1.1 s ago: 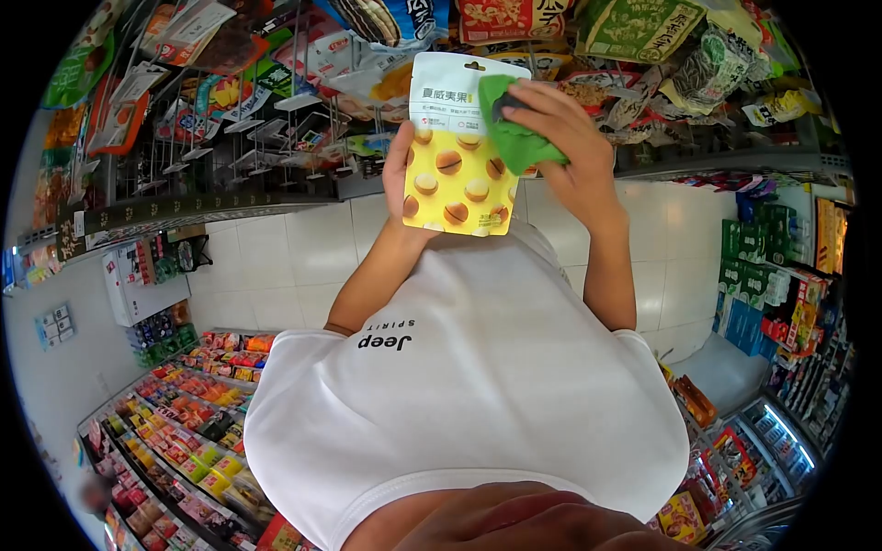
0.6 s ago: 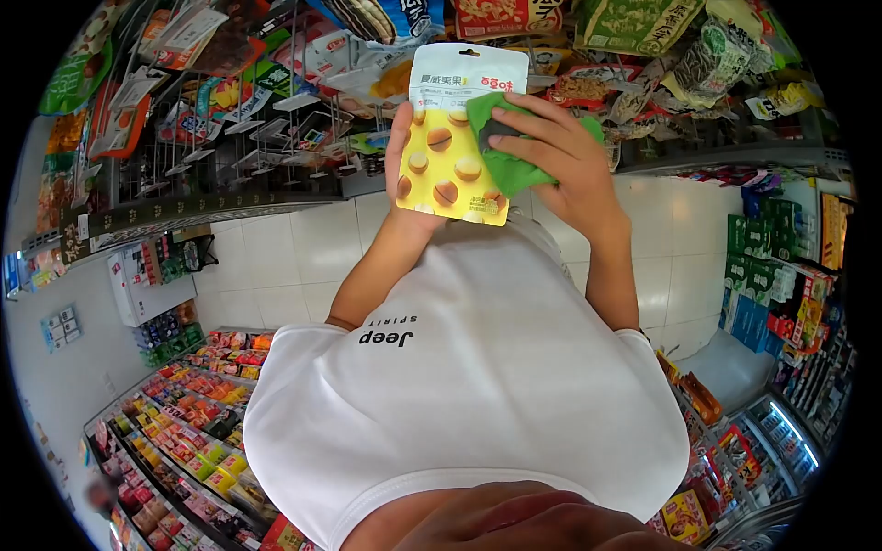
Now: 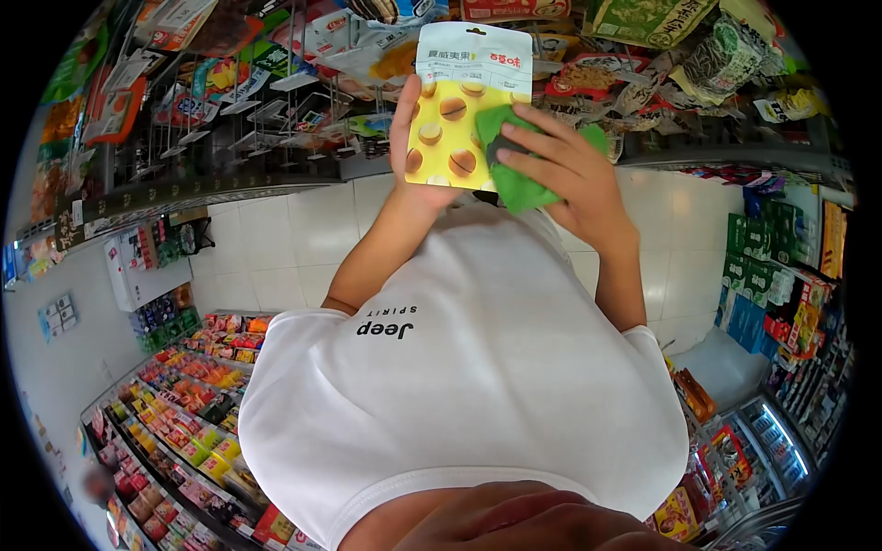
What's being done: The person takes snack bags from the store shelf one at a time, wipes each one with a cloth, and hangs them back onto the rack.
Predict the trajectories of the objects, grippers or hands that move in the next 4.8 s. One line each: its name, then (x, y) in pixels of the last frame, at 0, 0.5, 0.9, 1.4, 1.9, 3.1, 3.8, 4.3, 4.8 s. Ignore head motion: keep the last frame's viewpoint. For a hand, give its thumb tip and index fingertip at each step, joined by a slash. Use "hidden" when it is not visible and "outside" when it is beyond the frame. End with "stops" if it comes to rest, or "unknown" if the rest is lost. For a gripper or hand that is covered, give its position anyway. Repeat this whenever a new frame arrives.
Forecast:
yellow and white macadamia snack bag: (470, 107) (476, 109) (481, 114) (485, 116) (484, 114) (469, 112) (521, 122) (482, 123) (494, 124)
green cleaning cloth: (532, 153) (529, 132) (507, 131) (494, 117) (496, 131) (495, 123) (568, 165) (559, 155) (521, 105)
left hand: (412, 82)/(469, 62) (422, 85)/(481, 68) (424, 91)/(478, 70) (434, 95)/(482, 83) (434, 92)/(480, 78) (426, 116)/(460, 94) (468, 113)/(447, 64) (437, 116)/(477, 103) (455, 113)/(501, 102)
right hand: (535, 176)/(505, 150) (536, 156)/(506, 125) (507, 159)/(473, 134) (499, 150)/(467, 119) (488, 168)/(464, 144) (510, 161)/(487, 112) (562, 131)/(546, 117) (564, 125)/(538, 111) (520, 144)/(514, 87)

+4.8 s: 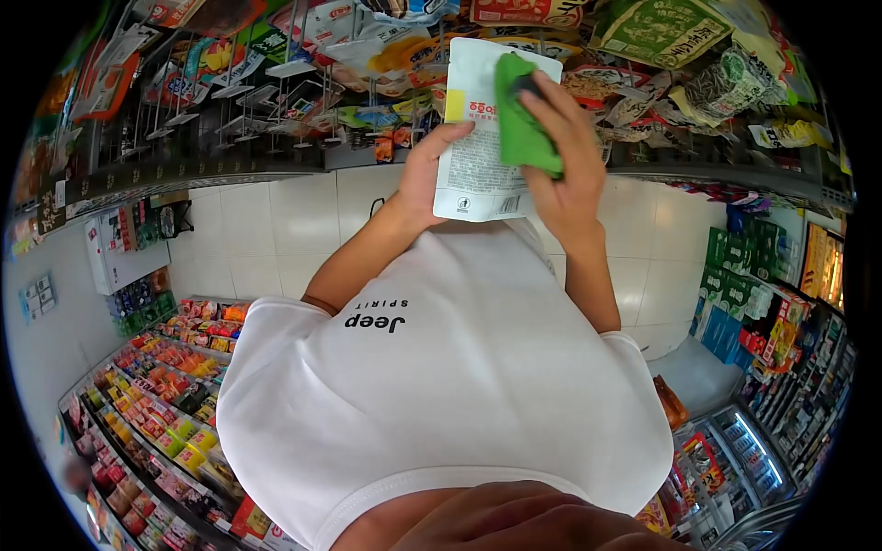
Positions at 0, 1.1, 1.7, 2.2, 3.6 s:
green cleaning cloth: (526, 117) (507, 111) (495, 116) (521, 105) (524, 130)
left hand: (457, 116)/(503, 109) (428, 105)/(487, 98) (427, 111)/(484, 103) (418, 101)/(473, 92) (424, 91)/(495, 88)
right hand: (521, 155)/(522, 99) (498, 140)/(472, 99) (492, 138)/(465, 96) (524, 134)/(505, 93) (530, 163)/(506, 121)

